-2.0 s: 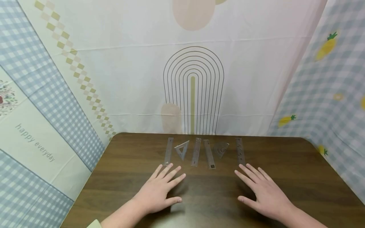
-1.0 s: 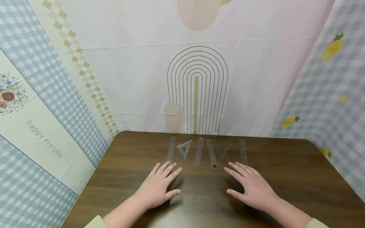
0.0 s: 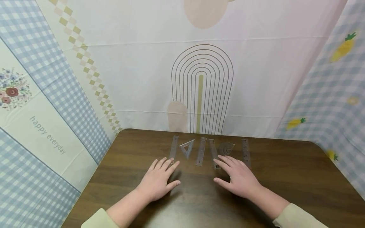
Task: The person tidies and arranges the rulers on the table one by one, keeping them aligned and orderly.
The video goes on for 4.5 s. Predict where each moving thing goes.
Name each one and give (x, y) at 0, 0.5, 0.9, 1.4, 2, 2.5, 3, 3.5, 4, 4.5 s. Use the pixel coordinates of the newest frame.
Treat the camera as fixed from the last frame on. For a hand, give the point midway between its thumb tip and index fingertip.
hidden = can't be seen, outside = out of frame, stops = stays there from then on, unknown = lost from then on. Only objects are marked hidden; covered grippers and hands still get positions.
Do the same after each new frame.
left hand: (181, 171) (178, 167) (176, 165) (173, 162) stops
right hand: (215, 169) (207, 163) (203, 160) (196, 156) (189, 154) (185, 150) (182, 148) (177, 144) (175, 141) (175, 140)

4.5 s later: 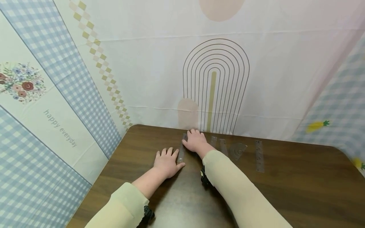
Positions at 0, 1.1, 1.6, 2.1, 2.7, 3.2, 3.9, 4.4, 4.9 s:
right hand: (186, 135) (186, 136) (186, 134) (188, 132) (187, 131) (187, 129) (189, 127) (191, 129) (194, 132)

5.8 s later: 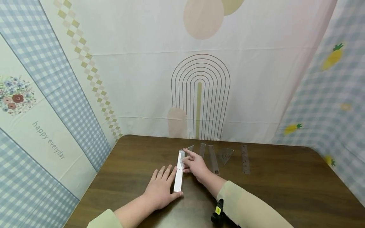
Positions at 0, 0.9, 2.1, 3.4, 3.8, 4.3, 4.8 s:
clear straight ruler: (180, 171) (180, 183) (179, 186) stops
left hand: (181, 179) (181, 191) (181, 195) unknown
right hand: (185, 154) (184, 163) (184, 169) (183, 172) stops

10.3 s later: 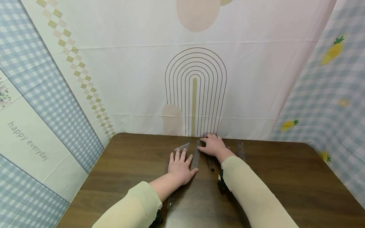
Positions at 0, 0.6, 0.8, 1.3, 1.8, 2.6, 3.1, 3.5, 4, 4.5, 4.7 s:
clear straight ruler: (196, 155) (197, 154) (196, 154) (196, 154) (196, 153) (197, 149) stops
right hand: (200, 143) (200, 142) (200, 142) (200, 140) (199, 137) (200, 135) (200, 135) stops

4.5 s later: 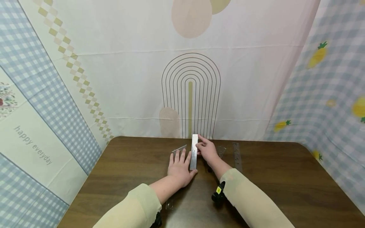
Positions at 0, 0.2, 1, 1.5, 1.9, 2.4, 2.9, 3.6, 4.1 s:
clear straight ruler: (194, 152) (194, 153) (193, 163) (191, 173) (189, 182) (189, 186) (186, 188) (184, 189) (183, 190)
right hand: (198, 139) (199, 139) (198, 148) (196, 158) (195, 165) (193, 168) (189, 171) (187, 172) (186, 174)

